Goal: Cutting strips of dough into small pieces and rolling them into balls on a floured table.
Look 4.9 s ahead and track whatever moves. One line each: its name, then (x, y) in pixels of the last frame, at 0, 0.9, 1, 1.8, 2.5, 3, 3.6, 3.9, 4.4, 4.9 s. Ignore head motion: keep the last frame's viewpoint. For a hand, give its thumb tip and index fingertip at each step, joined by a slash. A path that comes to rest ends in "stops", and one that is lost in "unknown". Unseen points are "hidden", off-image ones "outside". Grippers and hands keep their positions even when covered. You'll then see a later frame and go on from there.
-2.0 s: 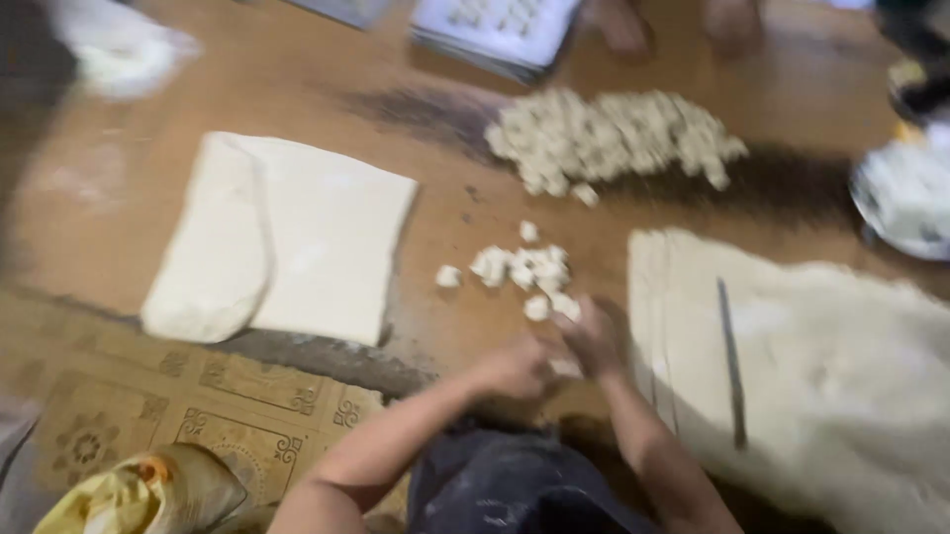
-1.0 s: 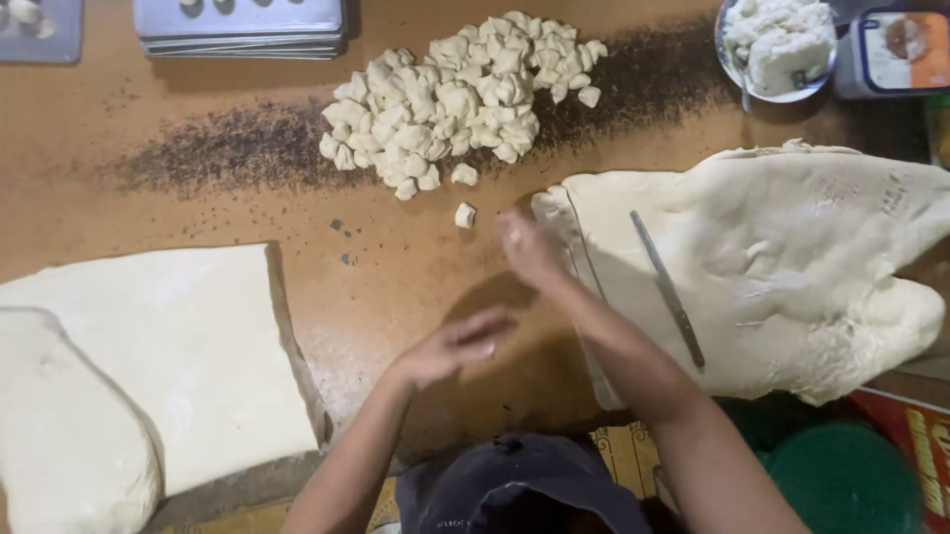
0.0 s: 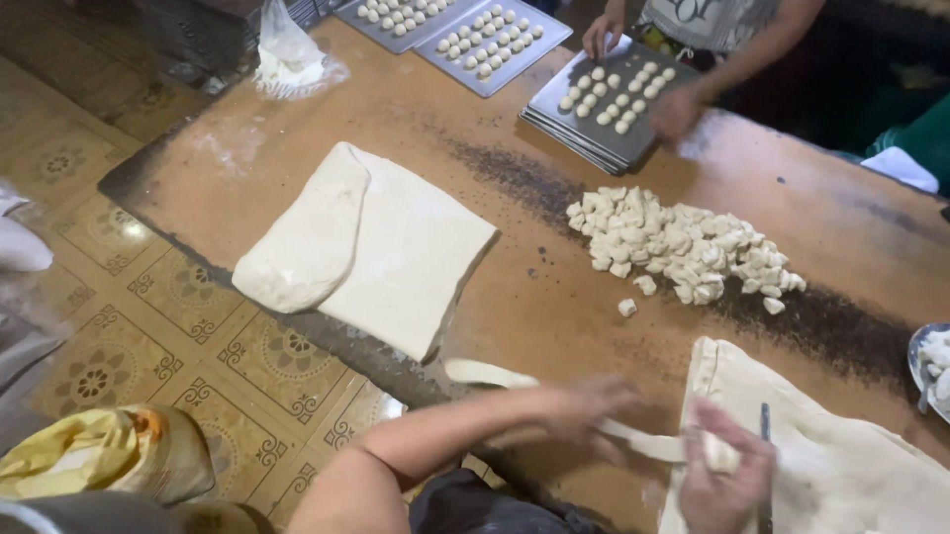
long dough strip: (594, 420) (523, 374) (526, 377) (499, 369) (491, 366) (488, 357) (480, 346) (490, 353) (489, 366) (484, 356)
left hand: (607, 459)/(645, 402) (605, 423)/(593, 423) (605, 430)/(611, 420) (567, 389)/(604, 353) (584, 375)/(592, 361) (564, 377)/(593, 340) (559, 371)/(578, 340) (561, 401)/(574, 394) (576, 400)/(569, 401) (545, 369)/(550, 367)
right hand: (690, 430)/(717, 440) (609, 381)/(624, 396) (600, 388)/(622, 384) (574, 386)/(579, 377) (580, 366)/(587, 361) (565, 373)/(568, 364) (552, 363)/(555, 354) (575, 375)/(599, 367) (577, 364)/(592, 379) (548, 356)/(553, 350)

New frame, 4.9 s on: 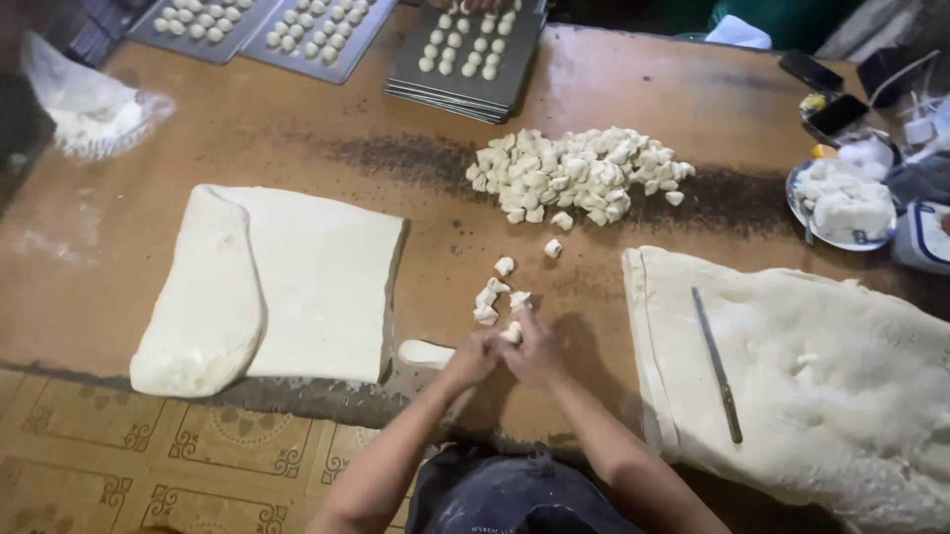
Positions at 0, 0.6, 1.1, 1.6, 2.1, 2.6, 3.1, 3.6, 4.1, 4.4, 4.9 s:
long dough strip: (442, 355) (430, 354) (485, 326) (511, 338) (514, 344) (540, 372) (550, 336) (553, 342) (554, 351) (551, 330) hidden
handful of dough pieces: (499, 297) (499, 297) (499, 297) (499, 297) (499, 297) (499, 297) (499, 297) (499, 297) (499, 297) (499, 297) (524, 290)
left hand: (503, 344)/(507, 340) (482, 346)/(487, 343) (475, 342)/(496, 295) (497, 348)/(516, 296) (518, 353)/(518, 343) (536, 375)/(532, 375) (548, 350)/(546, 356) (562, 348)/(564, 337) (547, 365)/(559, 307) (543, 365)/(540, 368) (515, 303)/(513, 269)
right hand: (502, 331)/(504, 324) (472, 331)/(480, 323) (481, 338)/(480, 325) (505, 346)/(512, 324) (523, 333)/(541, 313) (535, 329)/(551, 326) (539, 328)/(547, 326) (551, 345)/(555, 335) (546, 361)/(546, 335) (538, 316)/(552, 318) (524, 311)/(555, 263)

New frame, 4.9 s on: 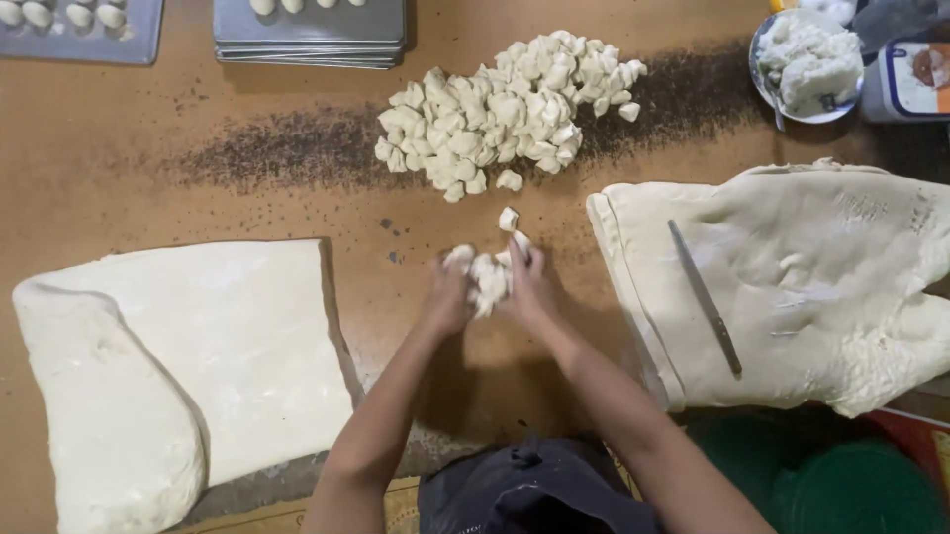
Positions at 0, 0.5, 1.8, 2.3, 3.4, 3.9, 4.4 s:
black smartphone: hidden outside outside outside outside outside (813, 280)
long dough strip: (629, 301) (633, 307) (615, 369) (670, 313) (605, 350) (556, 359) (548, 355)
handful of dough pieces: (487, 276) (521, 135) hidden hidden hidden hidden hidden
left hand: (482, 300)/(469, 260) (563, 360)/(567, 327) (709, 360)/(700, 327) (683, 320)/(674, 317) (678, 339)/(668, 333) (674, 346)/(666, 333) (630, 402)/(624, 391)
right hand: (495, 305)/(515, 240) (553, 207)/(551, 202) (732, 380)/(705, 318) outside outside (939, 204)/(931, 181) (848, 265)/(768, 249)

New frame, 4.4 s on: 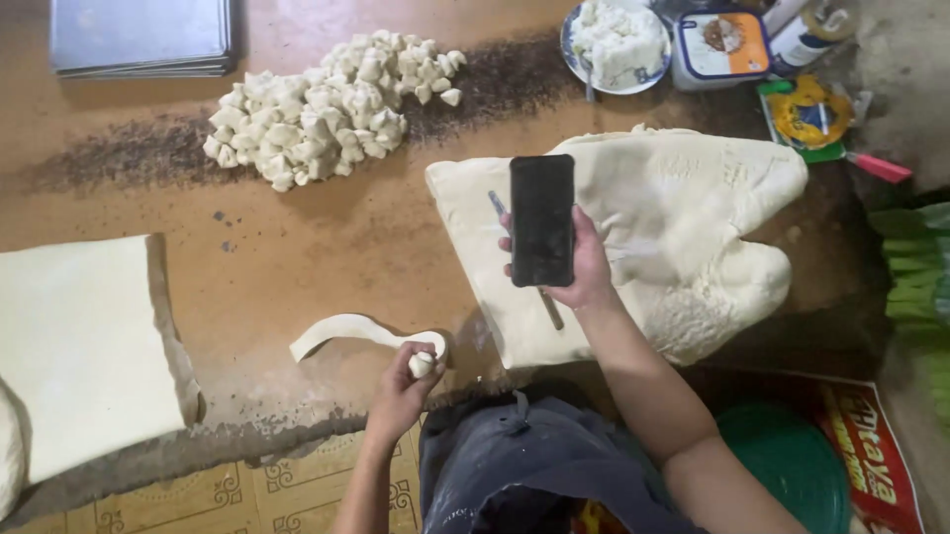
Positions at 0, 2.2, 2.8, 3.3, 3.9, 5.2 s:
black smartphone: (542, 221) (827, 125) stops
long dough strip: (368, 329) (478, 295) (392, 300) (337, 339) (353, 319) (334, 325)
left hand: (442, 366)/(435, 356) (501, 306)/(485, 294) (453, 301)/(457, 275) (412, 307)/(415, 292) (414, 312)/(389, 261) (405, 282)/(388, 237)
right hand: (576, 205)/(518, 200) (856, 139)/(871, 156) (475, 286)/(468, 266) (386, 326)/(388, 300) (418, 310)/(402, 267) (393, 283)/(389, 279)

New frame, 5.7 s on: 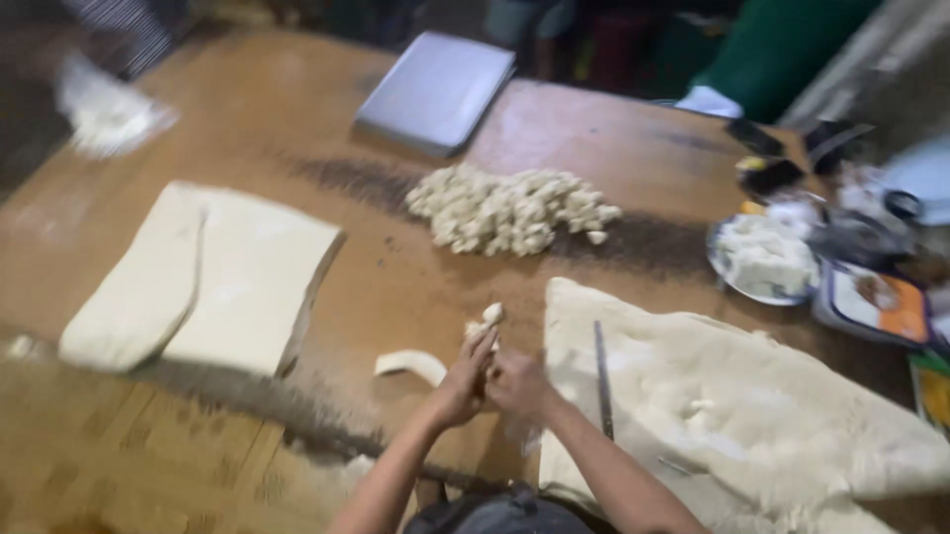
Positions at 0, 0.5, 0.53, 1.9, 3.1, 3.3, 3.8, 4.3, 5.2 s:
long dough strip: (423, 365) (415, 360) (413, 359) (408, 367) (452, 345) (480, 361) (470, 358) (446, 327) (473, 359)
left hand: (478, 385)/(497, 323) (460, 373)/(480, 326) (464, 371)/(483, 324) (466, 357)/(478, 342) (453, 351)/(464, 337) (480, 379)/(473, 379) (472, 377)/(456, 387) (443, 340)/(455, 330) (447, 381)/(454, 377)
right hand: (479, 384)/(490, 373) (483, 362)/(493, 334) (480, 361)/(488, 341) (467, 353)/(466, 343) (451, 346)/(453, 338) (479, 341)/(493, 347) (467, 338)/(482, 352) (434, 342)/(450, 319) (479, 359)/(490, 330)

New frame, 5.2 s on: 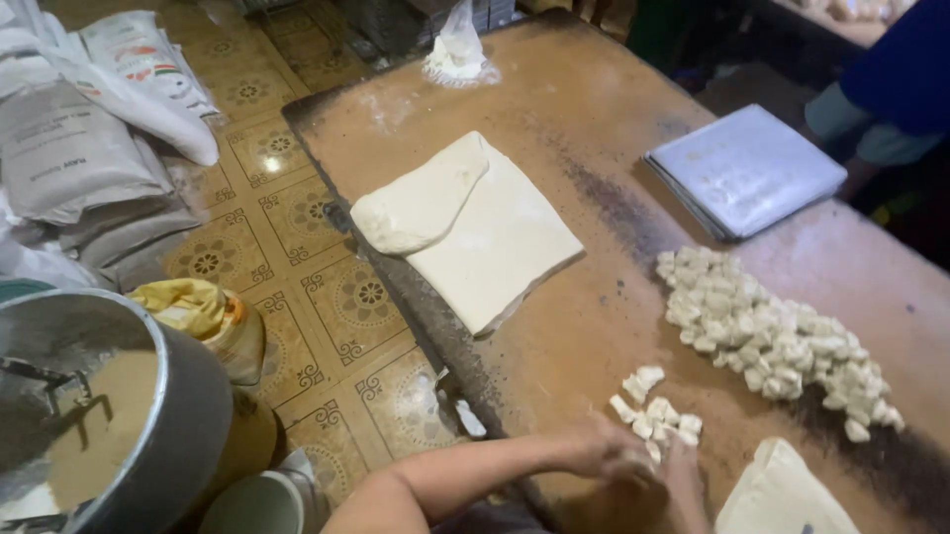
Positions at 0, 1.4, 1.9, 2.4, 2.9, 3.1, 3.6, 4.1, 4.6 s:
short dough strip: hidden (482, 305) (562, 354) (628, 390) (626, 426) (686, 437) (662, 478) (663, 506) (659, 474)
left hand: (644, 468)/(649, 467) (498, 295)/(495, 262) (586, 362)/(591, 327) (650, 400)/(664, 359) (658, 358)/(664, 344) (669, 444)/(740, 397) (670, 504)/(665, 498) (666, 529)/outside (637, 483)/(639, 482)

